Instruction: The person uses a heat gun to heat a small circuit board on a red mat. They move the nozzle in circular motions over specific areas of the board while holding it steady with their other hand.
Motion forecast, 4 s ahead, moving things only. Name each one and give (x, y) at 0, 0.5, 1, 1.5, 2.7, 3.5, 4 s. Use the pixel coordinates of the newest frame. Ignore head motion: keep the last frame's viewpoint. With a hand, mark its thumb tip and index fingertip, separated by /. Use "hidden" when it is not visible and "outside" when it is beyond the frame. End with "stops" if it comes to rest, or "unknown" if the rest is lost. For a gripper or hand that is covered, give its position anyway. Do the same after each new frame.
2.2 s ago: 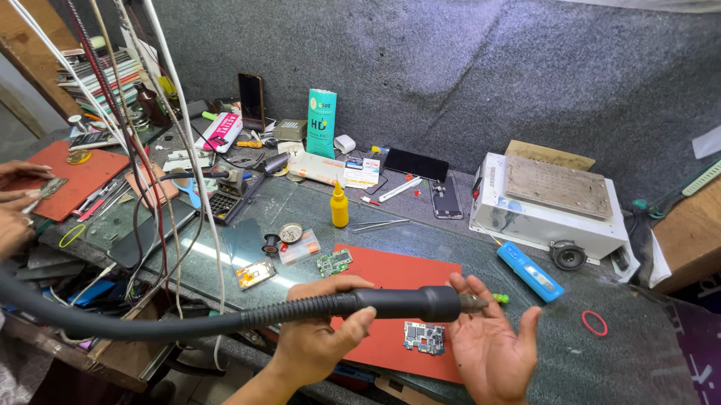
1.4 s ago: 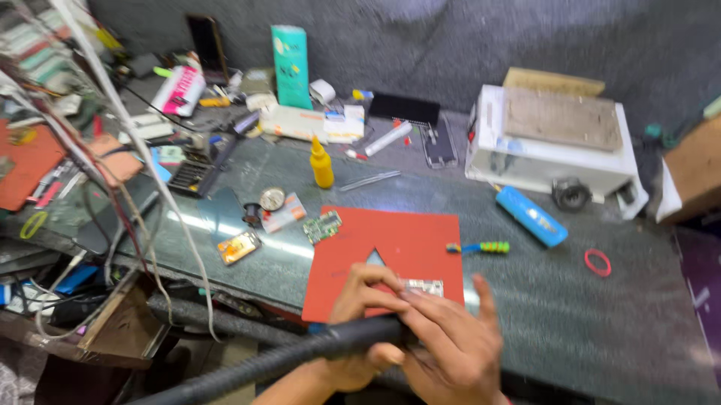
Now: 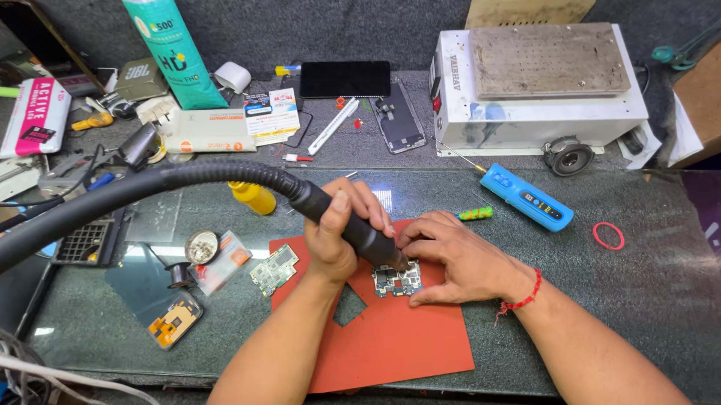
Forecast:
left hand: (343, 194)/(359, 217) (351, 199)/(355, 223) (348, 192)/(354, 217) (358, 198)/(361, 219) (356, 200)/(362, 221) (362, 208)/(367, 225) (354, 204)/(360, 225)
right hand: (414, 308)/(405, 262) (415, 304)/(406, 262) (401, 301)/(393, 262) stops

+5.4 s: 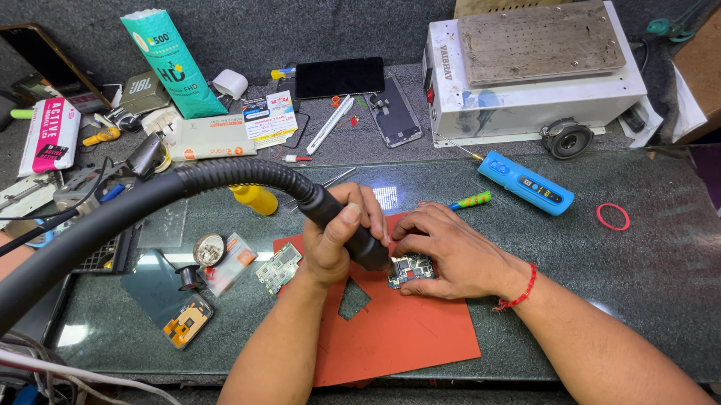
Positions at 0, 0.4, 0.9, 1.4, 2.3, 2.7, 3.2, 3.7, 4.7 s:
black heat gun with hose: (344, 227) (340, 225) (307, 220) (331, 225) (336, 221) (336, 223) (340, 222) (338, 221) (345, 224)
small blue circuit board: (411, 270) (405, 269) (392, 255) (393, 276) stops
left hand: (353, 211)/(359, 228) (340, 205)/(352, 220) (314, 202)/(333, 224) (349, 203)/(350, 222) (351, 201)/(360, 227) (353, 195)/(362, 224) (365, 207)/(366, 225) (368, 216)/(358, 237) (374, 214)/(357, 235)
right hand: (403, 295)/(399, 259) (415, 299)/(405, 251) (410, 276)/(398, 236) (410, 293)/(398, 257) stops

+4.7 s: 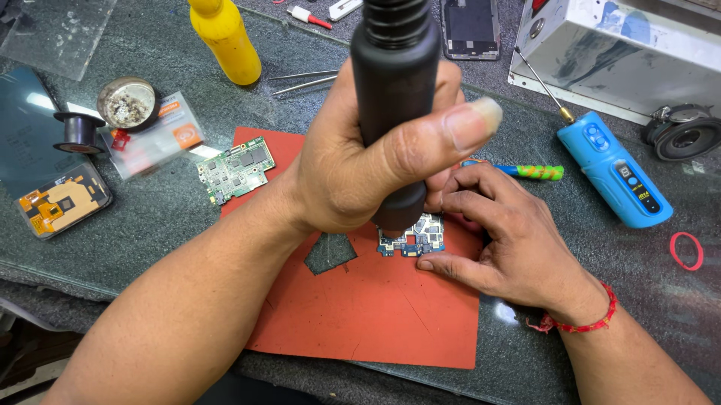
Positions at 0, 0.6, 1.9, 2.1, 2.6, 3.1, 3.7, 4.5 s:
black heat gun with hose: (398, 124) (386, 113) (383, 130) (392, 137) (387, 133) (385, 137) (390, 139) (389, 142)
left hand: (475, 122)/(408, 154) (467, 113)/(396, 154) (461, 130)/(407, 163) (468, 136)/(415, 164) (465, 140)/(406, 164) (464, 140)/(408, 165) (477, 145)/(407, 171) (467, 150)/(409, 169)

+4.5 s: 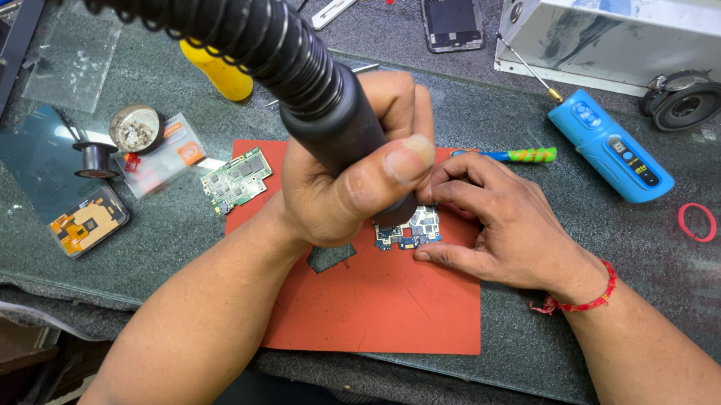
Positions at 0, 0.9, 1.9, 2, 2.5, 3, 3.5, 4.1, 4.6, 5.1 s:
black heat gun with hose: (355, 150) (348, 155) (357, 167) (355, 167) (360, 168) (361, 170) (356, 162) (350, 148) (353, 156) (350, 146)
small blue circuit board: (408, 228) (421, 214) (425, 221) stops
left hand: (426, 150)/(380, 172) (404, 154)/(371, 179) (404, 172)/(381, 177) (402, 175)/(379, 180) (402, 166)/(384, 178) (415, 172)/(381, 184) (410, 158)/(377, 180) (388, 138)/(371, 168) (396, 145)/(380, 176) (386, 110)/(373, 152)
right hand: (420, 260)/(426, 203) (432, 243)/(436, 190) (435, 248)/(437, 197) stops

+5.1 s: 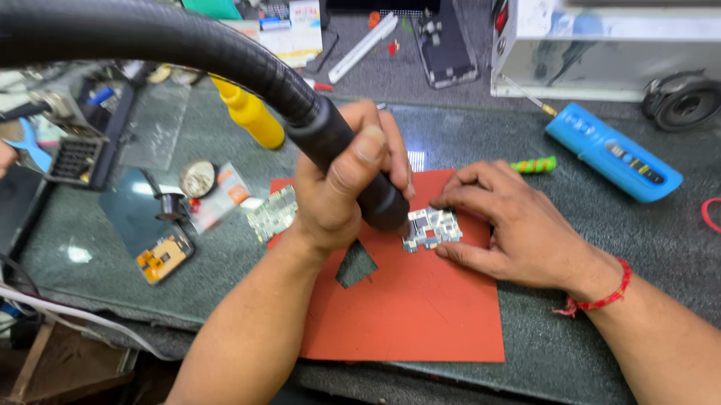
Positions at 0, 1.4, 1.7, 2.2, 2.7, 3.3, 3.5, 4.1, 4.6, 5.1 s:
left hand: (373, 137)/(372, 170) (384, 148)/(383, 175) (379, 142)/(378, 170) (381, 144)/(378, 171) (377, 137)/(375, 169) (378, 154)/(381, 171) (369, 148)/(376, 166) (364, 138)/(378, 168) (366, 127)/(373, 163) (369, 126)/(374, 161)

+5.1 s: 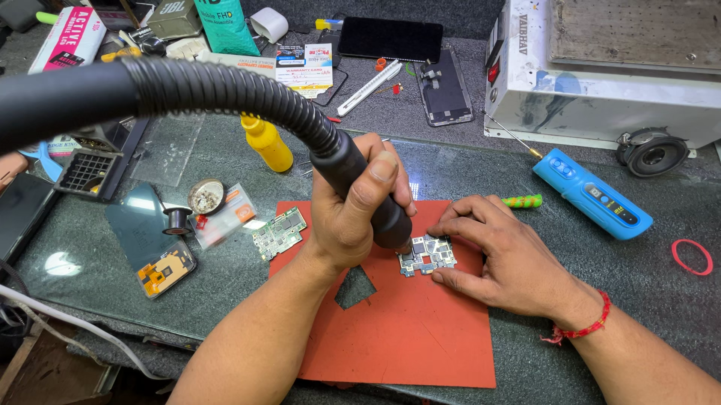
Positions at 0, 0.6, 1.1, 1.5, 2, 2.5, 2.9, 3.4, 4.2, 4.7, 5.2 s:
black heat gun with hose: (364, 191) (361, 194) (370, 201) (365, 203) (369, 205) (367, 203) (362, 201) (370, 208) (391, 227) stops
left hand: (386, 161)/(387, 191) (380, 162)/(381, 193) (388, 171)/(388, 198) (386, 177)/(383, 201) (392, 185)/(390, 207) (392, 185)/(387, 203) (379, 182)/(377, 200) (382, 187)/(384, 207) (395, 216)/(401, 222) (403, 222)/(402, 226) (396, 225)/(400, 226)
right hand: (437, 280)/(433, 235) (437, 281)/(433, 235) (438, 280)/(435, 236) (438, 281)/(436, 237) (438, 281)/(437, 238) (438, 282)/(436, 239) (437, 283)/(434, 239) (439, 284)/(436, 240) (452, 289)/(441, 243) (447, 287)/(441, 244) (446, 288)/(439, 242)

